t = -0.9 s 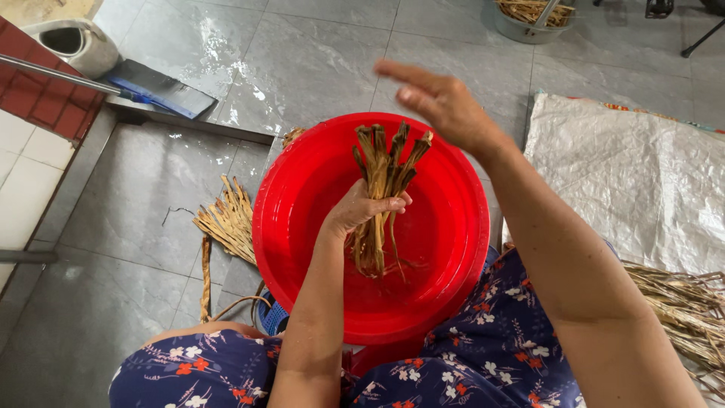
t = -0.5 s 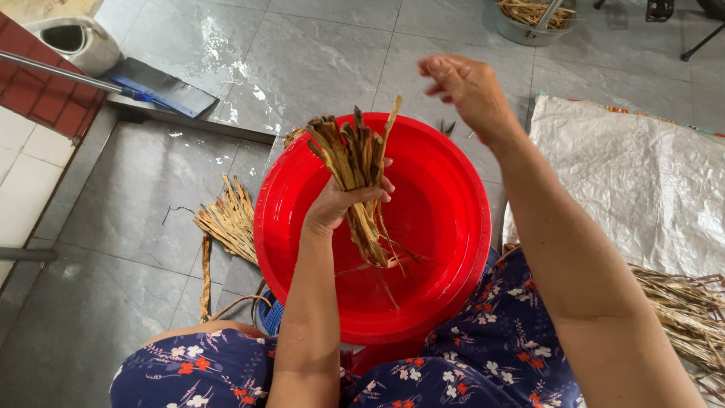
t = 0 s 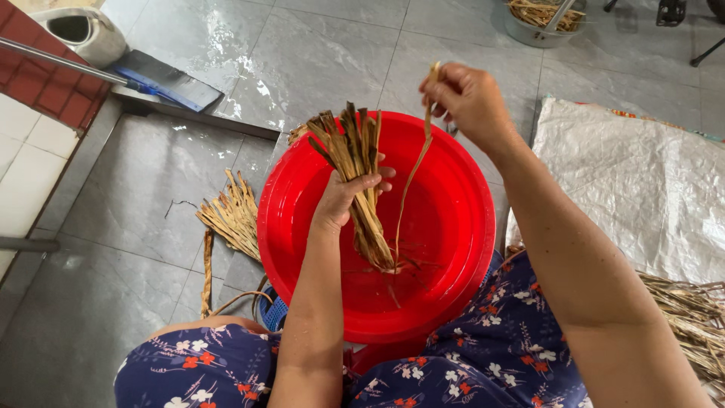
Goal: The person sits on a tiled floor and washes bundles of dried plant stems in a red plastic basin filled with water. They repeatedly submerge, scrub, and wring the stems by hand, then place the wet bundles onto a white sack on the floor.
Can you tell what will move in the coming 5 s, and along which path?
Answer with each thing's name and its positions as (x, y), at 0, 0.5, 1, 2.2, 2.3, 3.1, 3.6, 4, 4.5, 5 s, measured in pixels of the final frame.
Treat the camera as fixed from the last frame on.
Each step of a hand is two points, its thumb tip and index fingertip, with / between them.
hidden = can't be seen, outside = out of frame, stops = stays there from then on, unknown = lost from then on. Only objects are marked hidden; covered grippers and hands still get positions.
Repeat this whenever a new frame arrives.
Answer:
bundle of dried plant stems: (360, 187) (369, 185) (373, 184) (374, 187) (374, 187) (376, 193) (364, 182) (407, 133) (455, 112) (401, 196)
single thin dried stem: (421, 153) (488, 120) stops
left hand: (380, 174)/(382, 154) (387, 172)/(386, 161) (393, 182)/(396, 162) (397, 188)/(403, 169) (398, 189)/(405, 170) (401, 197)/(406, 180) (383, 165)/(382, 162) (411, 154)/(363, 105) (344, 194)/(340, 172) (385, 201)/(394, 174)
right hand: (427, 86)/(423, 93) (393, 139)/(393, 130) (401, 123)/(404, 113) (391, 163)/(385, 127) (395, 165)/(393, 141) (383, 144)/(369, 100) (383, 134)/(405, 61) (388, 113)/(385, 109) (536, 41)/(528, 44) (434, 178)/(437, 179)

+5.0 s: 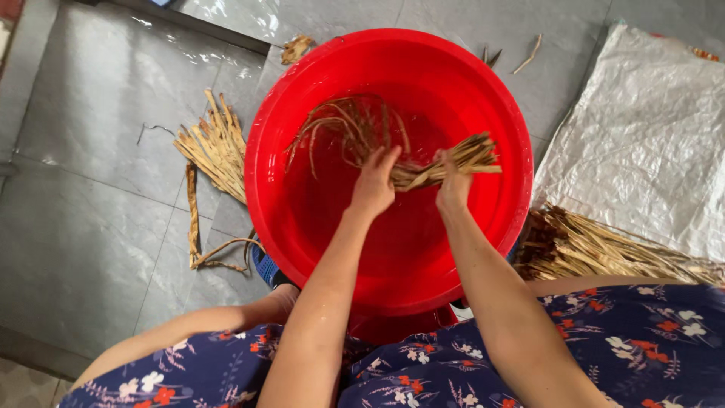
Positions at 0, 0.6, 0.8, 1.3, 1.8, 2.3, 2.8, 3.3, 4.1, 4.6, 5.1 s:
bundle of dried plant stems: (406, 173) (379, 199) (388, 172) (371, 193) (377, 198) (375, 186) (374, 192) (362, 190) (393, 204) (419, 122) (387, 192)
left hand: (387, 182)/(399, 149) (349, 185)/(344, 196) (344, 156)/(379, 174) (338, 156)/(350, 173) (354, 179)/(363, 188) (369, 170)/(372, 180) (350, 164)/(346, 175) (358, 168)/(357, 175) (369, 200)/(353, 204) (355, 145)/(339, 103) (362, 216)/(367, 196)
right hand: (447, 150)/(450, 150) (430, 164)/(426, 162) (420, 128)/(422, 129) (393, 152)/(391, 157) (402, 171)/(412, 164) (379, 153)/(379, 160) (405, 164)/(403, 166) (361, 152)/(362, 157) (424, 160)/(428, 155) (433, 90)/(445, 84) (412, 177)/(416, 175)

